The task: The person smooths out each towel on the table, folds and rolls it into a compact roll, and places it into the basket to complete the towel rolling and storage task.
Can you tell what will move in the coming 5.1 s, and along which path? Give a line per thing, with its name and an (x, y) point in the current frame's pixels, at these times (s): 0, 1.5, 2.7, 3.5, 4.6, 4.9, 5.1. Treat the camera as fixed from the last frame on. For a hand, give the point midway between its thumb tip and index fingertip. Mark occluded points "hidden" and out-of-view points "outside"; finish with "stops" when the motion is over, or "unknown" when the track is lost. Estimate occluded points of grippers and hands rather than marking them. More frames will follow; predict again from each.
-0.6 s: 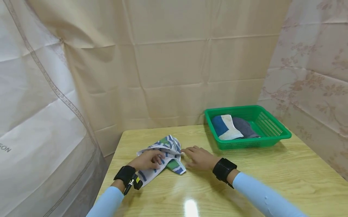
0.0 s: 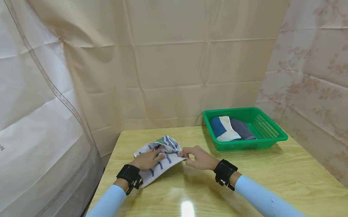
blue, white and green striped towel: (161, 158) (168, 165) (170, 167) (172, 167) (182, 167) (174, 169) (168, 172)
left hand: (163, 154) (155, 159) (139, 159) (129, 158) (163, 146) (154, 144) (151, 148)
right hand: (186, 161) (192, 167) (138, 199) (127, 202) (186, 173) (180, 178) (174, 181)

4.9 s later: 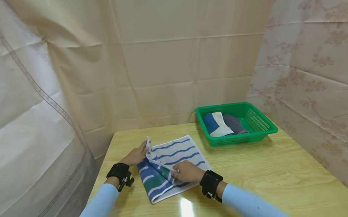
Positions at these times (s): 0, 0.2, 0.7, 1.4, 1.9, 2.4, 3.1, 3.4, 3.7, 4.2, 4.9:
blue, white and green striped towel: (169, 168) (163, 171) (165, 171) (165, 167) (173, 170) (162, 173) (169, 173) (167, 173) (162, 173) (165, 170) (170, 164)
left hand: (149, 144) (145, 147) (153, 146) (151, 133) (169, 148) (154, 141) (167, 152) (156, 153) (141, 155) (139, 155) (150, 135)
right hand: (175, 175) (169, 179) (175, 178) (183, 171) (194, 174) (187, 174) (196, 175) (195, 176) (183, 177) (146, 203) (175, 185)

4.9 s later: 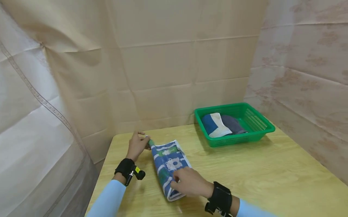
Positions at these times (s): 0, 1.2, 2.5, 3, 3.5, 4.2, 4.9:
blue, white and green striped towel: (170, 166) (181, 166) (184, 179) (186, 181) (179, 183) (180, 187) (179, 188)
left hand: (150, 137) (167, 140) (164, 155) (169, 157) (169, 156) (165, 162) (167, 161)
right hand: (177, 185) (203, 176) (197, 182) (182, 151) (183, 156) (185, 159) (180, 159)

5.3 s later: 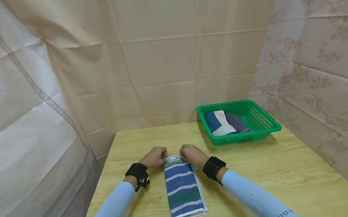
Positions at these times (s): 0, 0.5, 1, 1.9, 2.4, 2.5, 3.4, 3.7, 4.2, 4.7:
blue, white and green striped towel: (183, 186) (183, 185) (183, 185) (182, 186) (181, 184) (182, 185) (182, 185) (177, 183) (178, 184) (179, 181)

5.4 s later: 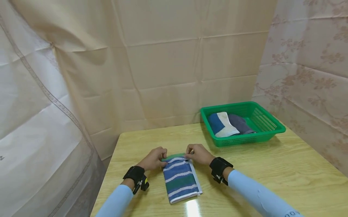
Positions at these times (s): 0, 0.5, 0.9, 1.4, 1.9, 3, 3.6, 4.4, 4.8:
blue, white and green striped towel: (181, 178) (179, 177) (178, 175) (177, 175) (177, 176) (177, 169) stops

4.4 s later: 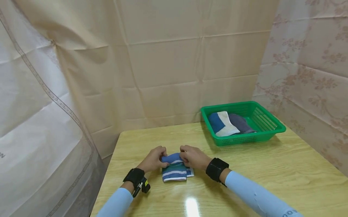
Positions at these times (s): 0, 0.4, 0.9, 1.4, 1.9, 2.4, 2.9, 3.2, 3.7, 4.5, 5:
blue, white and green striped towel: (176, 167) (176, 166) (176, 166) (174, 166) (173, 163) stops
right hand: (184, 161) (182, 154) (181, 156) (183, 161) (183, 163) (181, 154) (180, 158) (183, 162) (180, 163) stops

